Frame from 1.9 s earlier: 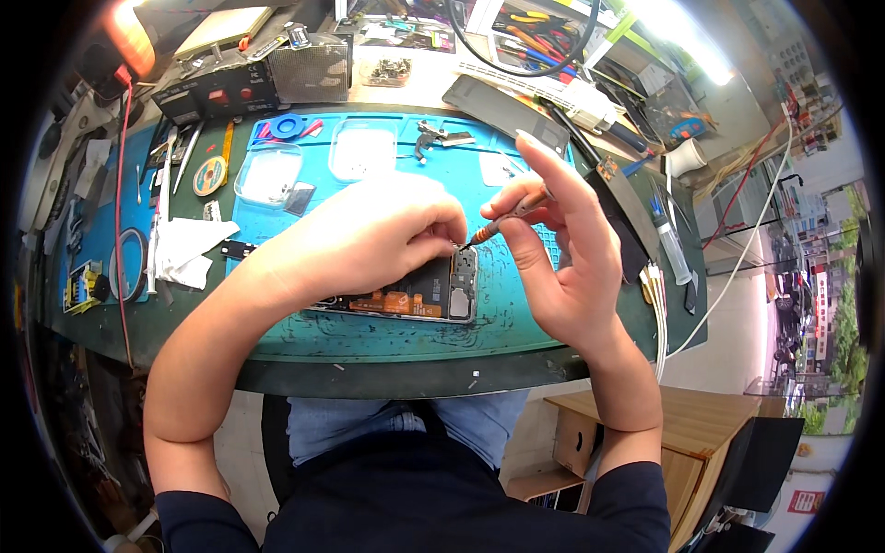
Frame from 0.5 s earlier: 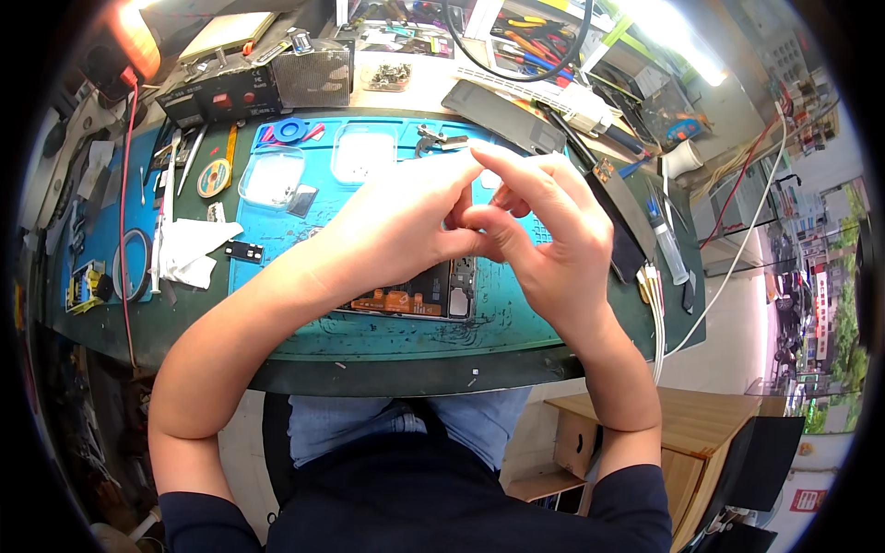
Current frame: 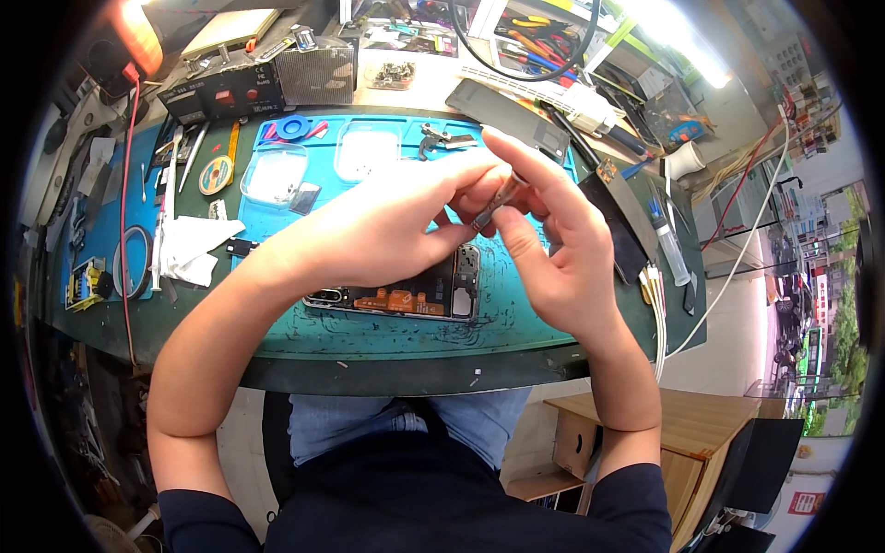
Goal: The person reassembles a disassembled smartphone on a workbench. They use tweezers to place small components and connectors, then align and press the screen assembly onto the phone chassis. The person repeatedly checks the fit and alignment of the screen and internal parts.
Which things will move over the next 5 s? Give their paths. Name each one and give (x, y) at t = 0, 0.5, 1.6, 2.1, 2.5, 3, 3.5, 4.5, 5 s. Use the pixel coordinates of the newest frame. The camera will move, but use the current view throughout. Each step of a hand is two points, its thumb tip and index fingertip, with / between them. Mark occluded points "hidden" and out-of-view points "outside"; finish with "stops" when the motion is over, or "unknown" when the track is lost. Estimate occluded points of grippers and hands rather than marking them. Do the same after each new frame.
opened smartphone chassis: (394, 289) (394, 289) (394, 289) (394, 289) (414, 275) (475, 216) (456, 230) (517, 204) (542, 208)
precision screwdriver: (498, 202) (499, 202) (566, 184) (521, 206) (528, 213) (541, 224) stops
left hand: (485, 244)/(492, 192) (484, 251)/(473, 205) (447, 234)/(443, 219) (376, 176)/(388, 149) (411, 320)/(449, 226) (486, 157)/(443, 159) (362, 229)/(369, 213) (371, 163)/(379, 147) (392, 204)/(385, 192)
right hand: (491, 223)/(480, 144) (500, 209)/(497, 133) (565, 173)/(586, 110) (517, 218)/(510, 176) (520, 198)/(528, 149) (472, 279)/(487, 204) (522, 271)/(484, 231) (562, 241)/(550, 207) (572, 243)/(568, 209)

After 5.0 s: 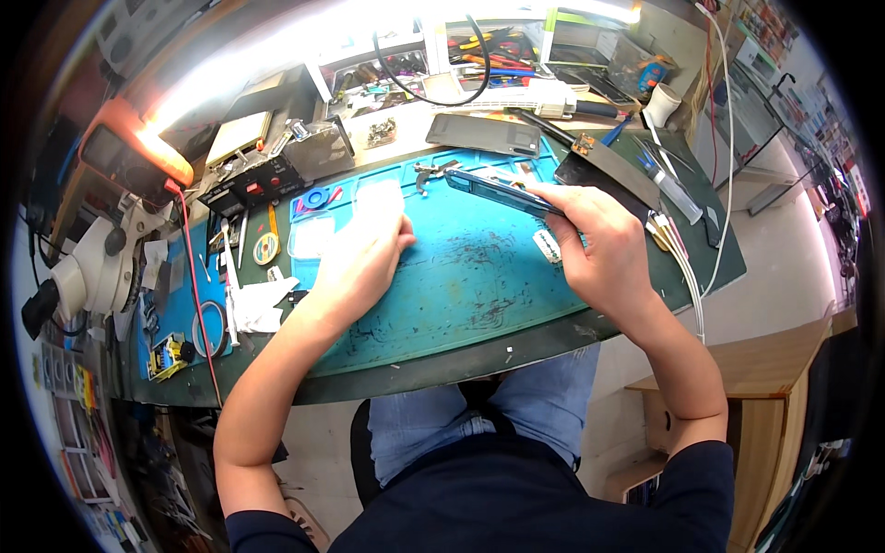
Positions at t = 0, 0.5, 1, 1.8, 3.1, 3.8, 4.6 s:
opened smartphone chassis: (507, 196) (528, 198) (509, 254) (456, 281) (452, 272) (454, 278) (436, 279)
metal tweezers: (525, 184) (525, 184) (525, 184) (509, 179) (432, 296) (428, 285) (424, 263)
small black loudspeaker module: hidden hidden hidden (395, 289) (404, 293) (402, 292) (420, 246)
left hand: (407, 236)/(399, 228) (463, 272)/(457, 256) (388, 218)/(386, 209) (397, 332)/(399, 256) (411, 330)/(405, 263) (413, 330)/(399, 271) (366, 259)/(394, 214)
right hand: (555, 217)/(535, 190) (560, 221)/(547, 183) (531, 240)/(514, 230) (521, 186)/(518, 170) (451, 302)/(448, 292) (444, 293)/(447, 282) (426, 238)/(404, 217)

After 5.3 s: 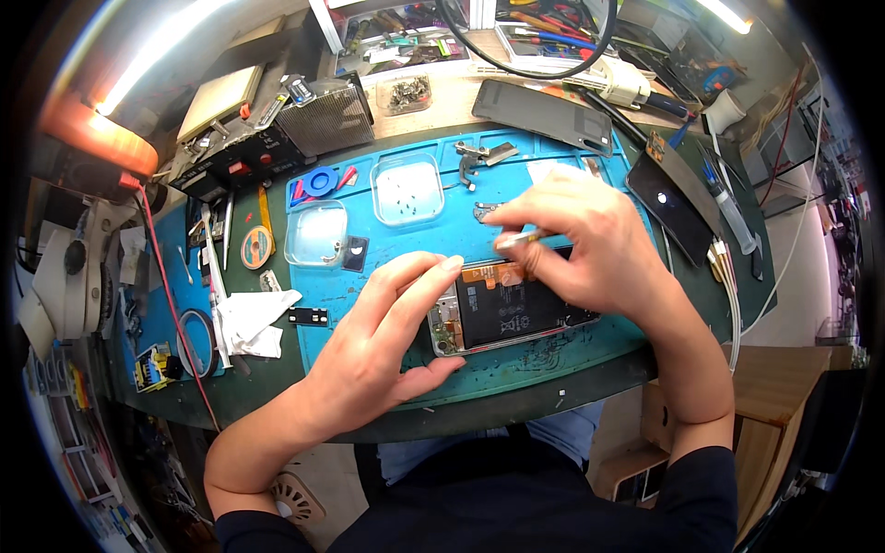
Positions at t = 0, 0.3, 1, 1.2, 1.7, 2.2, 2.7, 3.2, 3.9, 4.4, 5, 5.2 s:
opened smartphone chassis: (512, 303) (514, 298) (512, 302) (515, 295) (511, 280) (512, 281) (512, 283) (494, 280) (467, 281) stops
metal tweezers: (516, 241) (516, 260) (515, 263) (524, 253) (531, 235) (531, 234) (533, 234) (532, 235) (531, 237) (527, 238) stops
left hand: (447, 363)/(459, 265) (445, 355)/(454, 256) (447, 360)/(450, 260) (446, 350)/(442, 250) (433, 330)/(413, 220) (433, 332)/(413, 221) (428, 332)/(405, 226) (421, 318)/(423, 241) (400, 292)/(415, 245) (402, 297)/(416, 246) (400, 296)/(412, 247) (396, 295)/(407, 247)
right hand: (517, 239)/(505, 216) (518, 261)/(502, 245) (510, 264)/(502, 246) (515, 262)/(506, 243) (509, 248)/(504, 232) (510, 243)/(504, 228) (514, 244)/(506, 230) (514, 241)/(495, 231) (497, 248)/(479, 235) (500, 250)/(479, 236) (492, 248)/(475, 236) (491, 246)/(476, 230)

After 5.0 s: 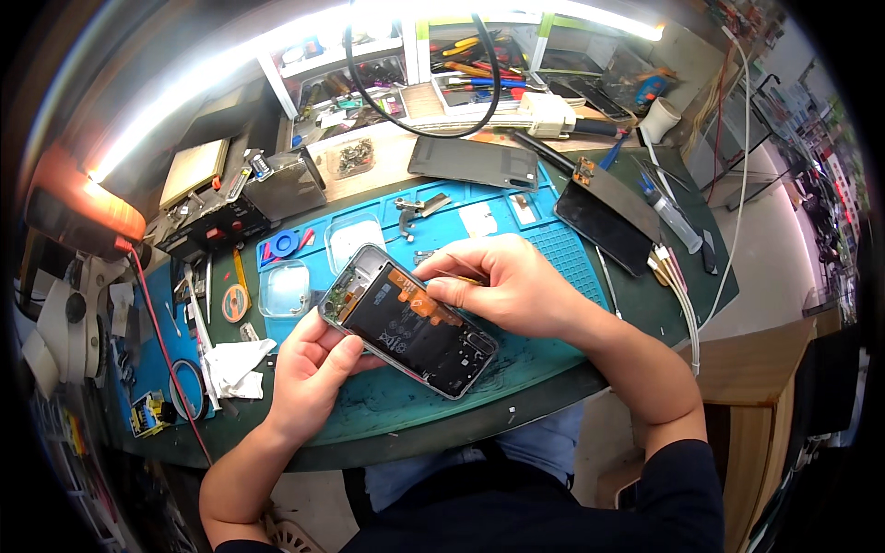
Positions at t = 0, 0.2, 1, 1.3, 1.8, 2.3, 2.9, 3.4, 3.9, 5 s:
opened smartphone chassis: (408, 321) (408, 322) (431, 350) (429, 356) (434, 384) stops
metal tweezers: (459, 278) (457, 278) (498, 285) stops
cracked phone screen assembly: (618, 198) (618, 198) (606, 187) (618, 196) (540, 271) (457, 351) (429, 338) (445, 353) (439, 344) (438, 353)
left hand: (355, 338)/(364, 296) (353, 337)/(361, 296) (394, 383)/(365, 284) (399, 400)/(371, 304) (390, 393)/(372, 319) (362, 345)/(361, 301) (378, 359)/(389, 350) (376, 367)/(388, 357) (362, 356)/(376, 346) (357, 363)/(374, 352)
right hand: (430, 289)/(416, 281) (429, 288)/(417, 275) (580, 215)/(586, 178) (611, 215)/(616, 173) (541, 314)/(531, 239) (467, 392)/(444, 320) (447, 377)/(428, 306) (556, 321)/(548, 297) (626, 267)/(666, 237) (581, 257)/(610, 212)

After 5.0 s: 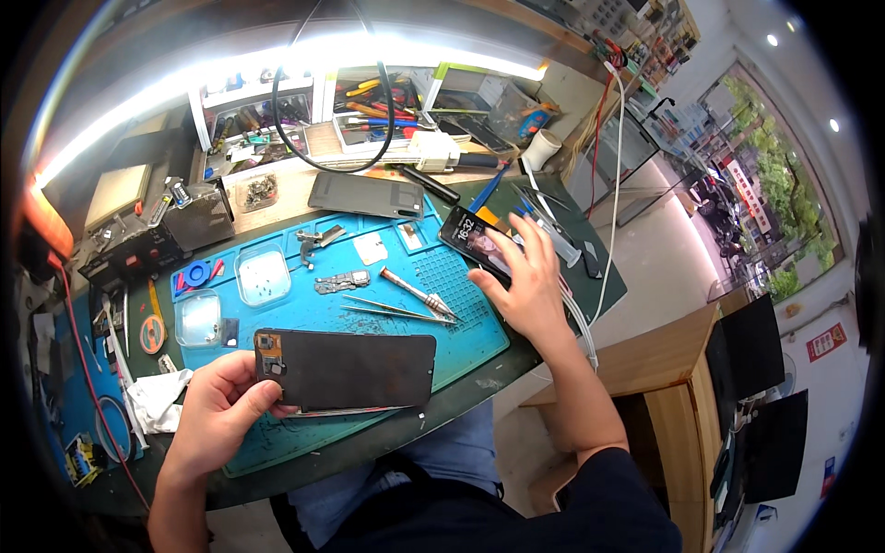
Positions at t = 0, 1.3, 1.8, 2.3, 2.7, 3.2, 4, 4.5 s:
cracked phone screen assembly: (346, 369) (337, 366) (336, 364) (302, 313) (302, 321) (292, 327) (326, 406) (335, 402)
left hand: (273, 385)/(287, 374) (268, 380)/(279, 370) (269, 380)/(281, 366) (240, 342)/(237, 303) (255, 354)/(241, 316) (253, 359)/(247, 335) (289, 405)/(295, 389) (279, 395)/(290, 383)
right hand: (467, 275)/(492, 234) (479, 295)/(506, 257) (439, 328)/(445, 268) (330, 288)/(313, 278) (345, 313)/(316, 273) (339, 316)/(325, 299) (369, 388)/(380, 387) (396, 307)/(411, 323)

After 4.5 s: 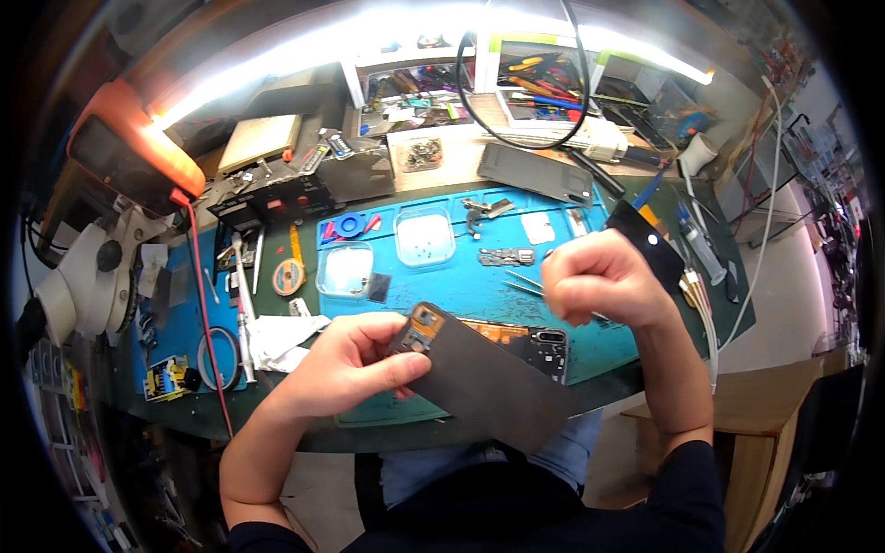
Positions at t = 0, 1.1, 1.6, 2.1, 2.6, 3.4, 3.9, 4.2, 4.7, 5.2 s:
opened smartphone chassis: (512, 348) (512, 348) (512, 348) (512, 348) (512, 348) (512, 348) (471, 314) (466, 294) stops
cracked phone screen assembly: (480, 377) (479, 319) (486, 289) (487, 280) (641, 228) (546, 211) (541, 199) stops
left hand: (422, 361)/(433, 350) (406, 339)/(427, 333) (391, 313)/(409, 282) (394, 313)/(413, 292) (381, 306)/(407, 316) (436, 391)/(444, 303) (422, 351)/(406, 232) (421, 297)/(431, 248) (428, 306)/(439, 258) (428, 300)/(439, 255)
right hand: (564, 295)/(573, 313) (534, 310)/(494, 313) (533, 286)/(521, 293) (531, 282)/(517, 285) (653, 245)/(648, 220) (586, 221)/(567, 203) (480, 310)/(469, 296) (491, 284)/(470, 278) (493, 270)/(497, 239) (491, 263)/(489, 244)

